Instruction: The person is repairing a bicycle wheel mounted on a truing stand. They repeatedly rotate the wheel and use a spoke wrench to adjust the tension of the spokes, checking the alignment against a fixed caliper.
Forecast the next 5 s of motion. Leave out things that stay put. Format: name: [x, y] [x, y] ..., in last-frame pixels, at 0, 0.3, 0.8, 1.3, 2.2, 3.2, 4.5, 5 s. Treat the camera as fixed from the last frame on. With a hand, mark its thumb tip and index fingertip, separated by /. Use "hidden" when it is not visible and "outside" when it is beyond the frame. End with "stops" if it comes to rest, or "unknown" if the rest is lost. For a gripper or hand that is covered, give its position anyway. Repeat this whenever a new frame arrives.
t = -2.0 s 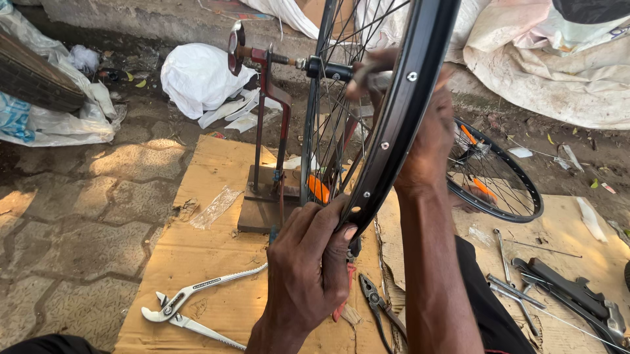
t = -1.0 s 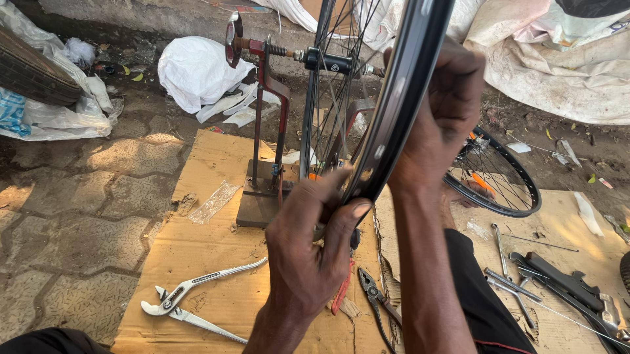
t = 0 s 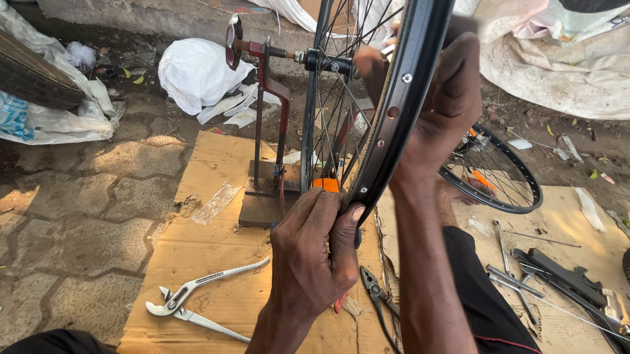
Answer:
black bicycle wheel with orange reflectors: [358, 92] [349, 95] [351, 96] [351, 99] [365, 142] [364, 151] [368, 153] [366, 147]
round silver spoke wrench: hidden [428, 71] [394, 90] [363, 108] [366, 261] [358, 263] stops
left hand: [351, 206]/[344, 213] [367, 194]/[344, 184] [352, 199]/[345, 186] [350, 205]/[347, 197] [289, 170]/[309, 169] [374, 89]/[387, 109] [286, 222]/[285, 226] [277, 220]/[276, 240]
right hand: [374, 75]/[408, 80] [410, 80]/[424, 80] [396, 83]/[363, 77] [364, 109]/[374, 91] [351, 277]/[366, 270] [346, 277]/[356, 272] stops

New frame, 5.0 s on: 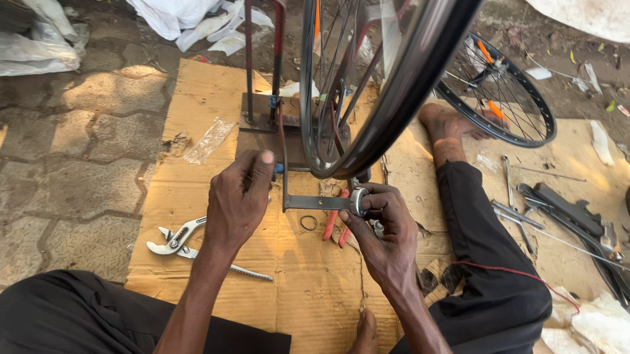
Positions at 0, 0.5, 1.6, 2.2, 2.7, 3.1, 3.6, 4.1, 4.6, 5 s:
black bicycle wheel with orange reflectors: [372, 64] [383, 60] [388, 63] [366, 71] [355, 65] [359, 66] [375, 64] [369, 69] [379, 50] outside
round silver spoke wrench: [358, 202] [359, 200] [362, 201] [360, 201] [362, 200] [362, 201] [363, 201] [363, 198] [363, 198] [371, 190]
left hand: [268, 153]/[268, 176] [271, 181]/[277, 163] outside [328, 84]/[327, 93] [414, 85]/[373, 82] [424, 76]/[383, 72] [435, 77]/[400, 89] [399, 41]/outside [423, 65]/[422, 20] [402, 51]/[384, 74]
right hand: [344, 214]/[358, 209] [343, 215]/[357, 210] [346, 215]/[360, 207] [345, 214]/[359, 205] [346, 214]/[359, 205] [346, 215]/[360, 205] [346, 215]/[361, 205] [347, 212]/[361, 203] [348, 212]/[361, 203] [357, 209]/[369, 197]

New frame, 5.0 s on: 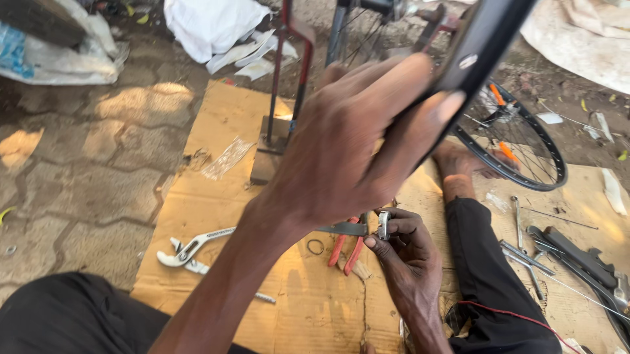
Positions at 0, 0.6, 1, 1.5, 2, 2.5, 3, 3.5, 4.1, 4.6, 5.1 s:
black bicycle wheel with orange reflectors: [408, 59] [412, 55] [389, 62] [387, 54] [398, 46] [403, 50] [407, 41] [410, 38] [411, 34] [415, 31] [410, 32]
round silver spoke wrench: [383, 225] [395, 195] [406, 174] [404, 145] outside hidden hidden hidden outside outside hidden
left hand: [430, 115]/[410, 129] [381, 171]/[363, 180] [346, 208]/[329, 182] [338, 203]/[331, 191] [357, 193]/[357, 162] [348, 192]/[359, 156] [371, 179]/[370, 145] [375, 179]/[376, 147] [372, 178]/[374, 148] [392, 155]/[386, 122] [383, 165]/[384, 156]
right hand: [368, 242]/[381, 232] [381, 216]/[392, 203] [387, 195]/[426, 158] [386, 169]/[407, 128] outside outside outside outside outside [459, 1]/outside outside

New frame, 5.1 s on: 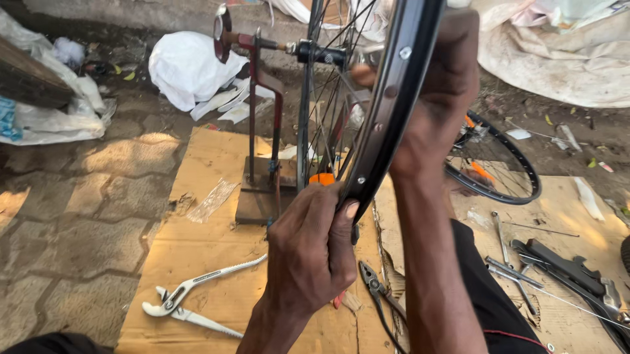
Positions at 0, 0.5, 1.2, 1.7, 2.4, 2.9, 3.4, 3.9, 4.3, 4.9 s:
black bicycle wheel with orange reflectors: [354, 88] [349, 92] [353, 89] [361, 80] [360, 74] [354, 82] [355, 96] [354, 137] [353, 153] [347, 141]
round silver spoke wrench: hidden hidden [378, 42] [372, 52] [364, 88] [396, 90] [423, 92] [354, 270] [350, 266] [349, 266]
left hand: [347, 202]/[348, 193] [353, 187]/[345, 168] [356, 189]/[342, 208] [352, 194]/[340, 209] [352, 193]/[343, 142] [351, 182]/[341, 129] [340, 206]/[342, 162] [276, 191]/[290, 184] [341, 193]/[326, 182] [384, 190]/[349, 182]
right hand: [368, 57]/[415, 46] [394, 60]/[418, 54] [364, 73]/[400, 43] [373, 72]/[398, 76] [404, 86]/[373, 70] [370, 67]/[398, 60] [395, 113]/[411, 113] [339, 285]/[353, 281] [339, 279]/[351, 274] [335, 279]/[343, 271]

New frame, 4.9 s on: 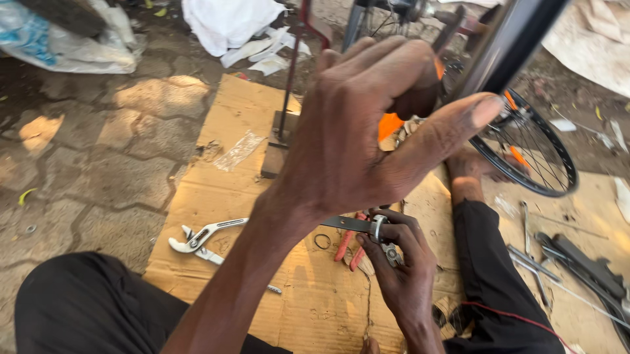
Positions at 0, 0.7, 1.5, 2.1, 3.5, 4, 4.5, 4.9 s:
black bicycle wheel with orange reflectors: [438, 69] [424, 82] [430, 84] [431, 81] [426, 80] [420, 85] [427, 74] [433, 60]
round silver spoke wrench: [378, 228] [379, 228] [379, 229] [378, 228] [378, 227] [380, 227] [378, 226] [395, 225]
left hand: [485, 126]/[420, 125] [493, 83]/[450, 87] [361, 125]/[376, 154] [453, 155]/[394, 171] [430, 177]/[373, 176] [439, 128]/[421, 108] [457, 136]/[420, 140] [395, 155]/[382, 152]
right hand: [362, 239]/[372, 232] [362, 238]/[371, 234] [360, 238]/[371, 233] [362, 237]/[371, 233] [360, 238]/[371, 231] [362, 237]/[372, 231] [361, 237]/[371, 231] [376, 238]/[385, 230]

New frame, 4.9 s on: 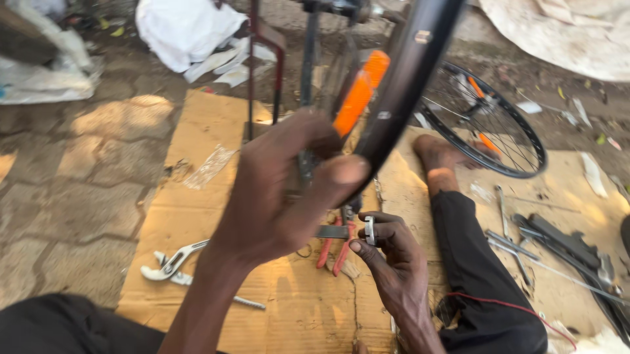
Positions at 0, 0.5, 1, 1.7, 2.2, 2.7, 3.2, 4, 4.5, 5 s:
black bicycle wheel with orange reflectors: [369, 74] [331, 76] [344, 83] [364, 46] [367, 27] [377, 9] [372, 9] [368, 16] [361, 22] [360, 22]
round silver spoke wrench: [370, 230] [380, 214] [365, 175] hidden hidden hidden hidden hidden hidden outside
left hand: [343, 170]/[336, 165] [306, 218]/[302, 190] [310, 205]/[312, 199] [345, 175]/[345, 163] [340, 176]/[335, 112] [341, 176]/[339, 104] [338, 172]/[339, 99] [347, 158]/[349, 91] [349, 166]/[343, 119] [346, 168]/[342, 124]
right hand: [353, 245]/[361, 237] [367, 230]/[384, 208] [353, 196]/[366, 159] [379, 87]/[392, 58] [403, 35]/[392, 19] [420, 24]/[387, 1] [408, 14]/[400, 3] [373, 30]/[416, 30] [389, 25]/outside outside

